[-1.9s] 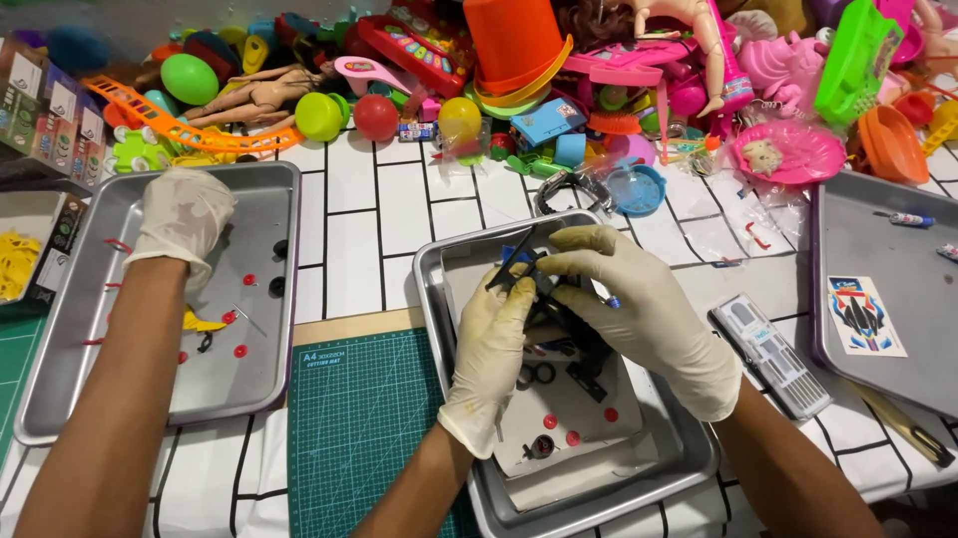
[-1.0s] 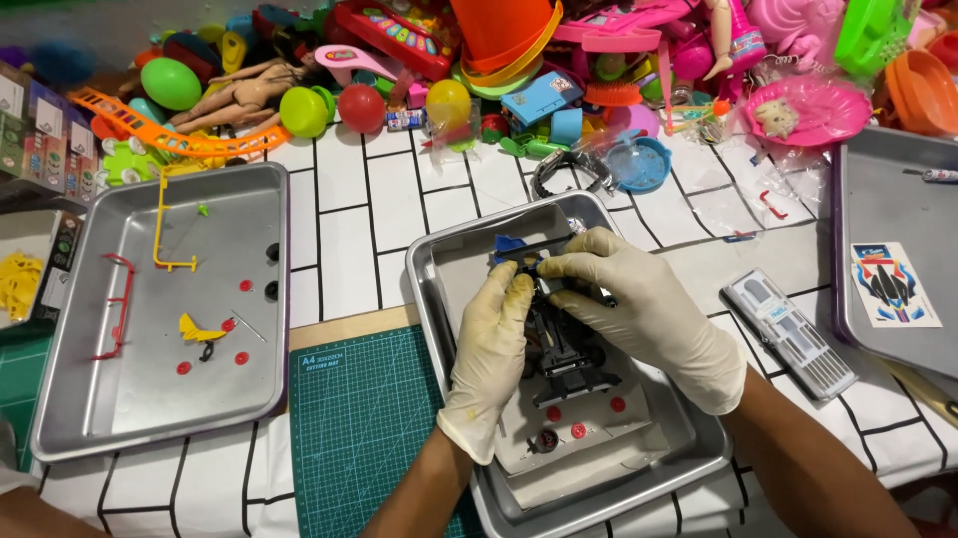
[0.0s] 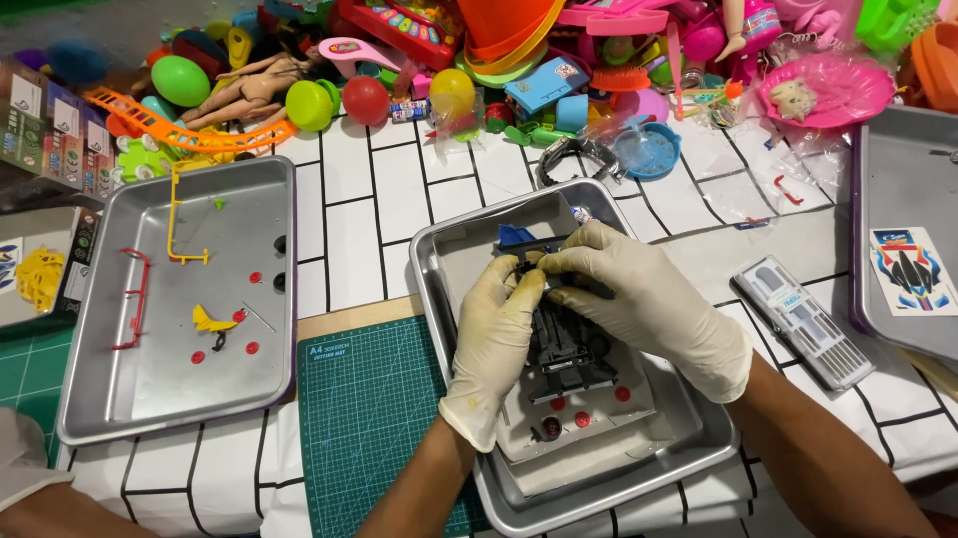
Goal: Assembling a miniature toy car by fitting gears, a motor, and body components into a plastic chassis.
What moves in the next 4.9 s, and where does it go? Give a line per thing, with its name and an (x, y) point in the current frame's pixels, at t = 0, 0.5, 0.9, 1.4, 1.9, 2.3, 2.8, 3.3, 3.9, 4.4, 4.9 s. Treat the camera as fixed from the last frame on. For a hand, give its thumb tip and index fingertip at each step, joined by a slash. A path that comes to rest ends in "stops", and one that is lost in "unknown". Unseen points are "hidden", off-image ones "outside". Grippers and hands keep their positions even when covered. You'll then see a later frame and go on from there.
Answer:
black toy car chassis: (554, 320) (547, 312) (557, 304) stops
left hand: (545, 269)/(545, 247) (534, 269)/(531, 242) (531, 298)/(504, 249) (533, 281)/(496, 238) (538, 282)/(499, 237) (537, 286)/(503, 239) (540, 283)/(512, 234) (545, 295)/(513, 240) (541, 291)/(512, 236) (543, 284)/(529, 231) (539, 291)/(522, 241)
right hand: (557, 290)/(546, 267) (568, 257)/(546, 259) (578, 240)/(550, 249) (577, 241)/(551, 248) (574, 241)/(548, 252) stops

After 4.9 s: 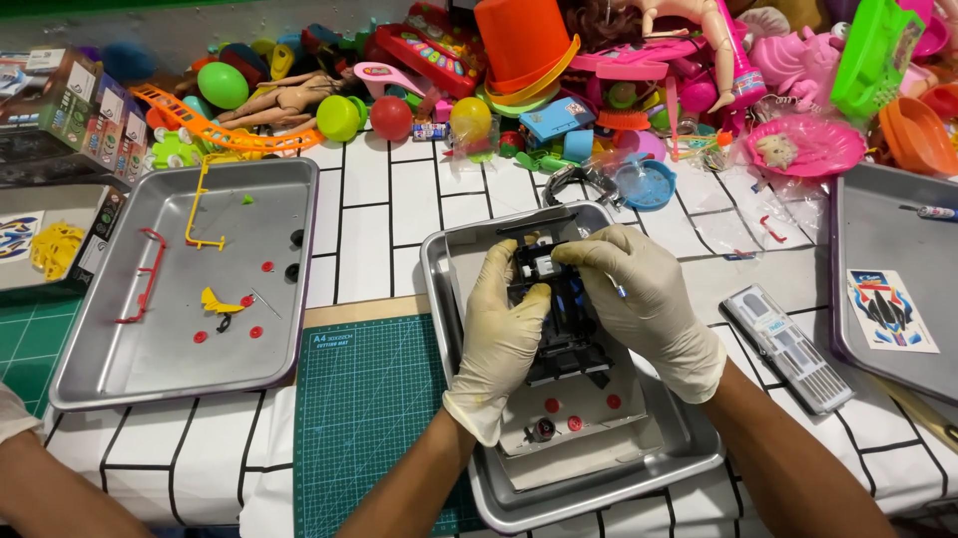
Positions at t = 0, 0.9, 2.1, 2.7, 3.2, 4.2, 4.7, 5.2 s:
black toy car chassis: (555, 302) (552, 307) (550, 289) (557, 281) (553, 288) (471, 254) (540, 286) (502, 269)
small silver motor: (545, 265) (543, 268) (551, 270) (561, 265) (549, 264) (458, 229) (543, 268) (497, 250)
left hand: (544, 290)/(531, 243) (545, 281)/(535, 236) (551, 279)/(534, 241) (561, 276)/(544, 250) (549, 263)/(530, 245) (461, 220)/(443, 213) (559, 281)/(533, 241) (509, 249)/(488, 231)
right hand: (579, 246)/(561, 253) (578, 250)/(554, 252) (563, 267)/(594, 232) (558, 275)/(574, 230) (578, 269)/(576, 222) (546, 379)/(540, 354) (571, 288)/(593, 256) (573, 273)/(585, 240)

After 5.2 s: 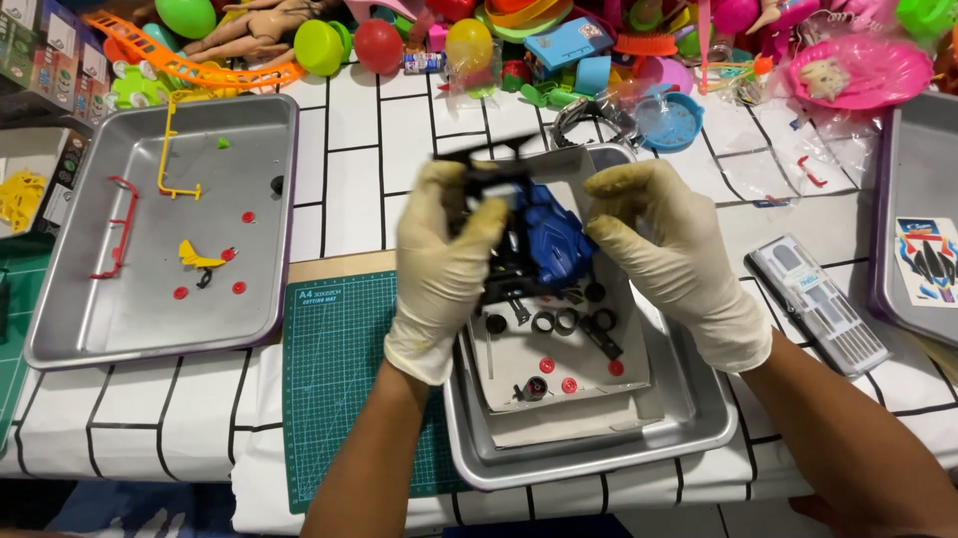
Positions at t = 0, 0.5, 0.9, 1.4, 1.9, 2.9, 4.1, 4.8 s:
black toy car chassis: (501, 217) (395, 186) (384, 185) (396, 189) (424, 179) (448, 184) (520, 232) (536, 270)
small silver motor: (495, 194) (374, 159) (361, 160) (371, 156) (404, 144) (432, 148) (527, 199) (529, 237)
thin metal axle: (489, 359) (489, 359) hidden hidden hidden hidden (577, 321) (567, 219)
left hand: (509, 193)/(485, 171) (374, 156)/(349, 147) (359, 159)/(334, 149) (367, 153)/(352, 151) (415, 179)/(388, 129) (426, 189)/(381, 139) (520, 217)/(503, 174) (558, 241)/(530, 222)
right hand: (584, 221)/(599, 183) (487, 287)/(486, 275) (492, 291)/(475, 262) (503, 344)/(502, 351) (485, 344)/(497, 352) (486, 347)/(495, 346) (589, 328)/(592, 317) (572, 207)/(575, 205)

